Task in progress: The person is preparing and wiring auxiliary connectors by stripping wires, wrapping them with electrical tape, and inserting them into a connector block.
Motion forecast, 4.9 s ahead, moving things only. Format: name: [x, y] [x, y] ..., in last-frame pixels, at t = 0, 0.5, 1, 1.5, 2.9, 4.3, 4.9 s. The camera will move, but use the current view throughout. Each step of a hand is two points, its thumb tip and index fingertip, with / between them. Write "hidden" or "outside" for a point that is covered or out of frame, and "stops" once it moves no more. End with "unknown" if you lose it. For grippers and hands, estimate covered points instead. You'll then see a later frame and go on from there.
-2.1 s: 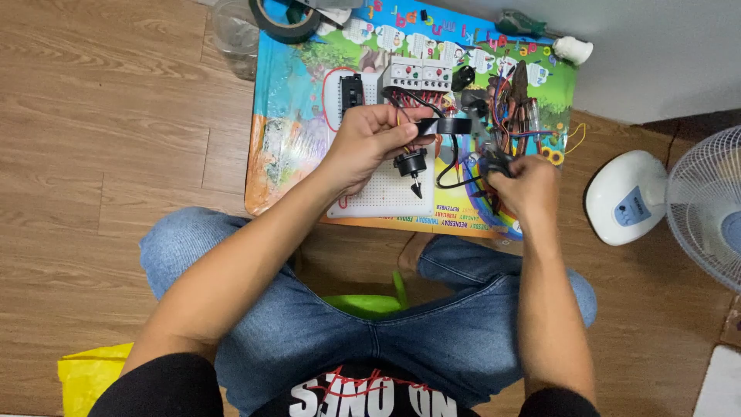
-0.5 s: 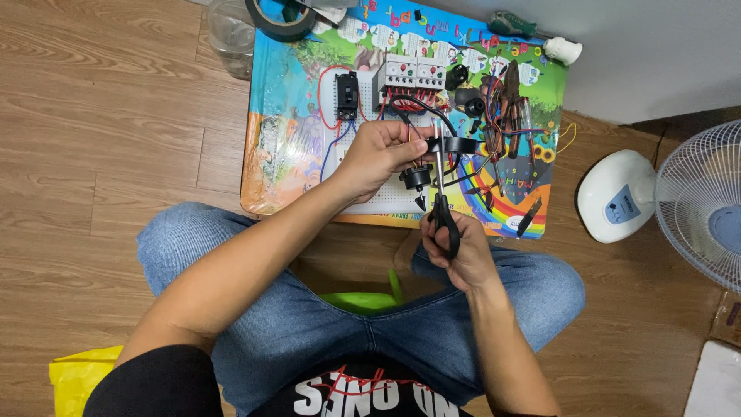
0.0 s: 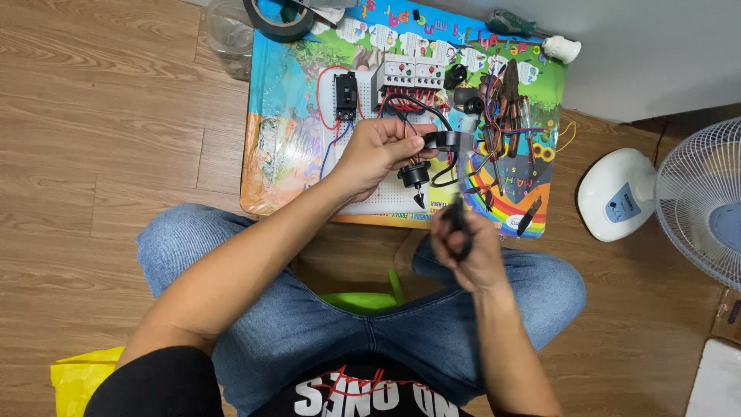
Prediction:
black-handled scissors: [459, 208] [475, 163] [468, 116] stops
black electrical tape roll: [455, 141] [452, 140] [451, 150] [483, 137] hidden [485, 131] [485, 131]
small black motor with wires: [413, 176] [412, 173] [408, 177] [396, 171] [405, 179] [399, 162] [398, 162]
thick black cable: [441, 117] [438, 110] [437, 113] [441, 116] [442, 102] [430, 104] [434, 95]
left hand: [426, 139]/[424, 144] [424, 138]/[423, 142] [425, 144]/[424, 147] [414, 141]/[411, 143] [419, 142]/[416, 142] [410, 125]/[408, 124] [409, 126]/[410, 127]
right hand: [452, 229]/[446, 232] [474, 177]/[490, 185] [463, 168]/[481, 145] [476, 155]/[493, 137] [432, 131]/[425, 120] [418, 132]/[419, 132] [426, 137]/[419, 136]

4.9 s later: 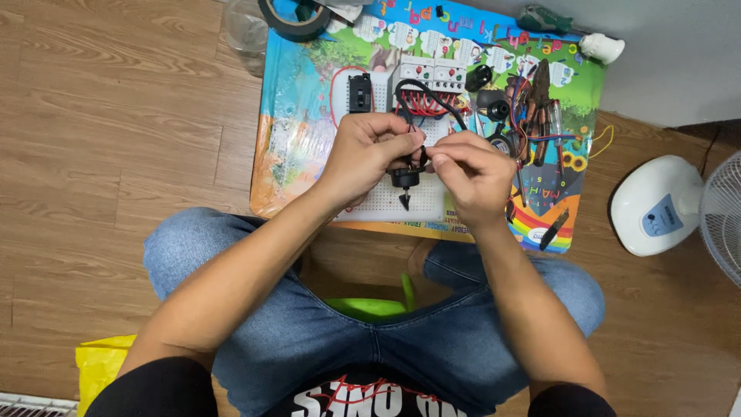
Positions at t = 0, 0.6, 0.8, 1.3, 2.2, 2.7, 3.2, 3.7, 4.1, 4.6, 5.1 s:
small black motor with wires: [405, 177] [402, 188] [403, 189] [408, 190] [403, 183] [406, 190] [399, 197] stops
thick black cable: [447, 107] [459, 108] [458, 108] [467, 103] [453, 109] [455, 109] [463, 117] [460, 117] [461, 113] [453, 111] [451, 113]
left hand: [418, 139]/[420, 140] [422, 150]/[425, 150] [426, 153]/[428, 154] [425, 147]/[427, 144] [418, 145]/[415, 136] [418, 151]/[416, 143] [418, 164]/[425, 155] [421, 157]/[419, 152] stops
right hand: [436, 152]/[429, 150] [418, 173]/[428, 161] [417, 170]/[427, 163] [428, 148]/[437, 161] [427, 151]/[432, 146] [434, 157]/[429, 158] [434, 168]/[429, 168] [431, 167]/[426, 169] [428, 164]/[422, 162] [419, 167]/[420, 162] [414, 172]/[419, 164]

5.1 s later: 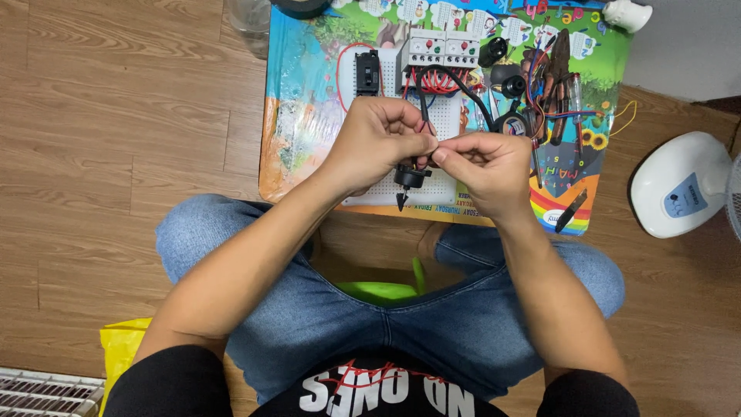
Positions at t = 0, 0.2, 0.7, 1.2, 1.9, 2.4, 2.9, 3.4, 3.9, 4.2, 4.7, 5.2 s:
small black motor with wires: [409, 176] [409, 177] [416, 182] [416, 180] [423, 188] [421, 178] [421, 180] [415, 175] [415, 176] [416, 173] [416, 172] [417, 160]
thick black cable: [465, 88] [467, 88] [475, 89] [472, 89] [485, 85] [479, 87] [479, 89] [476, 90] [477, 93] [473, 89] [477, 90] [468, 84]
left hand: [433, 140]/[431, 135] [432, 140]/[433, 134] [438, 140]/[438, 135] [434, 134]/[433, 131] [444, 134]/[442, 130] [440, 127]/[437, 124] [439, 131]/[437, 129] [432, 127]/[431, 124] [429, 128]/[428, 124] [429, 126]/[429, 123] [433, 128]/[431, 124] [427, 105]/[426, 104]
right hand: [426, 153]/[431, 144] [427, 151]/[432, 144] [446, 142]/[443, 149] [441, 144]/[437, 155] [450, 164]/[437, 155] [431, 148]/[440, 143] [429, 139]/[435, 155] [431, 144]/[431, 159] [431, 140]/[425, 147] [431, 143]/[431, 145] [435, 146]/[432, 150] [419, 160]/[423, 143]

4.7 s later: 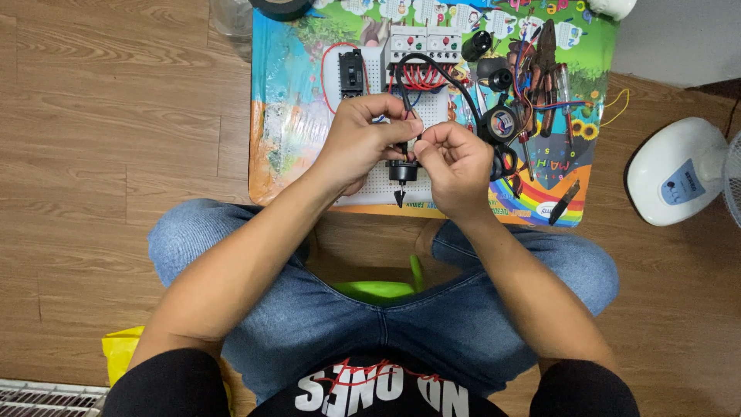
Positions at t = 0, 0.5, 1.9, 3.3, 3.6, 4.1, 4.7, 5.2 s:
small black motor with wires: [402, 170] [402, 159] [393, 153] [375, 151] [371, 151] [377, 162] stops
thick black cable: [459, 86] [448, 80] [476, 71] hidden hidden [469, 207] [474, 205] [474, 203]
left hand: [416, 125]/[415, 122] [409, 103]/[408, 101] [416, 145]/[427, 131] [404, 150]/[406, 157] [404, 152]/[402, 165] [401, 155]/[405, 170] [400, 157]/[408, 166] [398, 161]/[407, 167]
right hand: [420, 143]/[417, 147] [405, 158]/[408, 141] [441, 124]/[442, 133] [406, 151]/[405, 135] [401, 149]/[402, 144] [413, 145]/[408, 150] [415, 150]/[409, 118] [422, 144]/[415, 130]

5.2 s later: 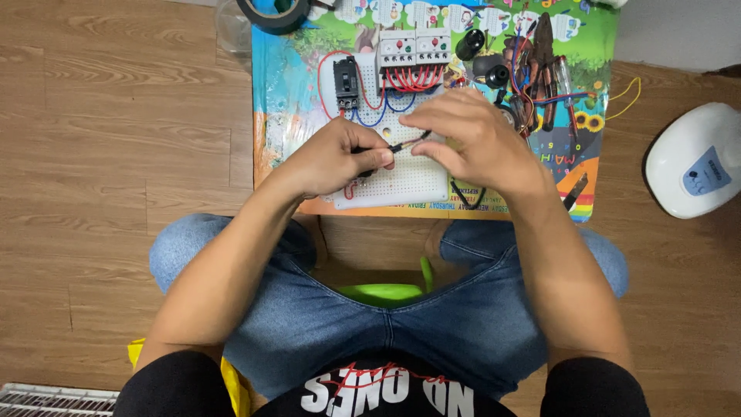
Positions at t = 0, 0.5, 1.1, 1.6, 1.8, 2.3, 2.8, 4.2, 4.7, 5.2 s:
black electrical tape roll: [507, 115] [507, 115] [507, 115] [507, 115] [507, 115] [507, 115] [496, 114] [409, 143] [405, 143] [399, 146]
small black motor with wires: [364, 166] [370, 175] [377, 187] [389, 183] [393, 180] [373, 166] [366, 155] [369, 139] [367, 135] [360, 131]
thick black cable: [465, 199] [462, 204] [465, 202] [481, 193] [478, 191] [468, 88] [452, 87] stops
left hand: [388, 162]/[398, 167] [393, 164]/[403, 165] [395, 164]/[409, 173] [420, 161]/[428, 165] [427, 157]/[428, 166] [403, 138]/[398, 157] [388, 118]/[393, 116] [390, 147]/[405, 121] [384, 146]/[394, 133] [386, 137]/[387, 129]
right hand: [407, 143]/[401, 130] [395, 151]/[392, 150] [403, 150]/[407, 158] [418, 146]/[421, 154] [419, 149]/[422, 152] [549, 55]/[541, 57] [492, 125]/[498, 121] [416, 150]/[414, 147] [416, 150]/[411, 148] [404, 157]/[402, 152]

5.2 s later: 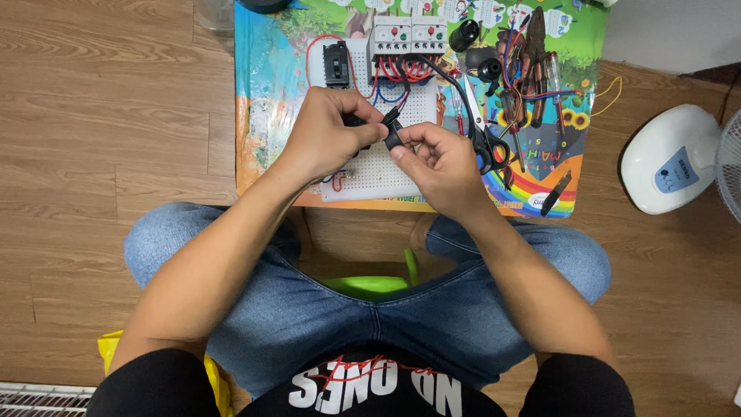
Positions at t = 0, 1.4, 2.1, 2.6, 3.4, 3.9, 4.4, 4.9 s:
black electrical tape roll: [394, 139] [385, 155] [389, 121] [395, 181] [381, 147] [399, 160] [410, 150] [420, 79]
small black motor with wires: [354, 122] [364, 174] [358, 178] [362, 157] [338, 122] [341, 138] [348, 151] [357, 136]
thick black cable: [452, 82] [450, 92] hidden hidden [428, 94] [448, 95] [459, 101] [447, 177]
left hand: [381, 129]/[382, 121] [388, 154]/[391, 153] [375, 159]/[376, 169] [389, 179]/[367, 151] [364, 132]/[368, 130] [368, 109]/[362, 108] [374, 128]/[380, 115] [399, 155]/[392, 144]
right hand: [398, 150]/[396, 145] [394, 198]/[398, 147] [392, 154]/[393, 104] [381, 143]/[407, 111] [381, 142]/[396, 140] [386, 171]/[399, 175] [411, 200]/[402, 163] [406, 124]/[421, 70]

